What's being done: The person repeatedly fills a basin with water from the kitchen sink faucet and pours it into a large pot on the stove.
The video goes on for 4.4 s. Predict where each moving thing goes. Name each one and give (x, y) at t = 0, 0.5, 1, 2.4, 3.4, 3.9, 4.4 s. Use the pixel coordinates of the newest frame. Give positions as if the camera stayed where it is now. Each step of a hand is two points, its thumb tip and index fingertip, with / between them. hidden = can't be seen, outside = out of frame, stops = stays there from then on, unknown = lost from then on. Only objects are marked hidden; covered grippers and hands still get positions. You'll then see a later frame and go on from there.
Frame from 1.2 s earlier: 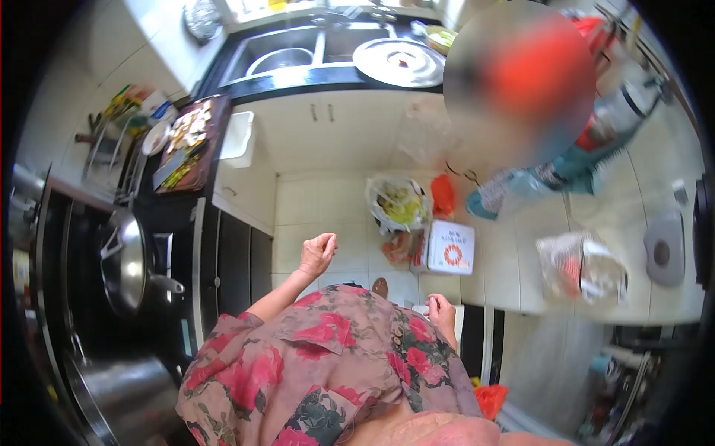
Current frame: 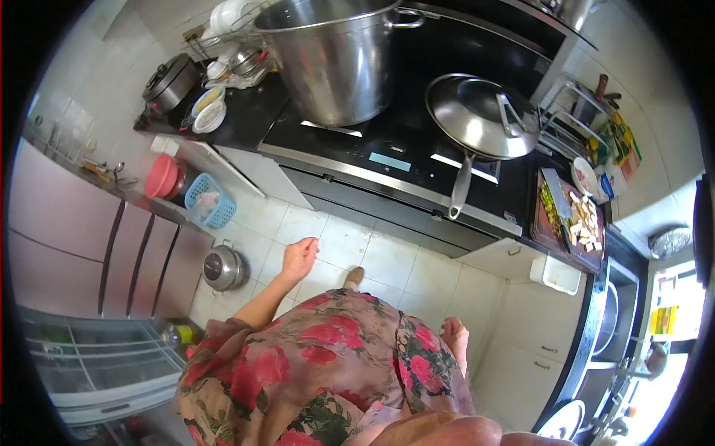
left hand: (316, 242)/(317, 242) (279, 150)/(280, 144) (273, 106)/(261, 93) (379, 185)/(374, 210) (410, 240)/(401, 243) (436, 254)/(434, 253) (505, 314)/(506, 311)
right hand: (447, 321)/(445, 321) (410, 275)/(412, 277) (392, 267)/(394, 272) (391, 375)/(389, 377) (415, 377)/(413, 378) (363, 377)/(361, 377) (417, 404)/(414, 403)

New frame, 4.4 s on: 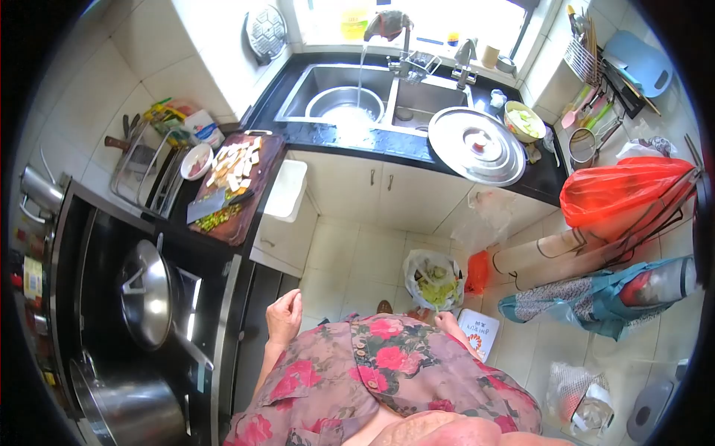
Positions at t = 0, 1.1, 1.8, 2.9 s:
left hand: (299, 298)/(298, 294) (318, 154)/(316, 151) (337, 135)/(329, 121) (335, 132)/(329, 122)
right hand: (435, 319)/(435, 320) (406, 158)/(404, 159) (396, 132)/(399, 135) (393, 133)/(398, 136)

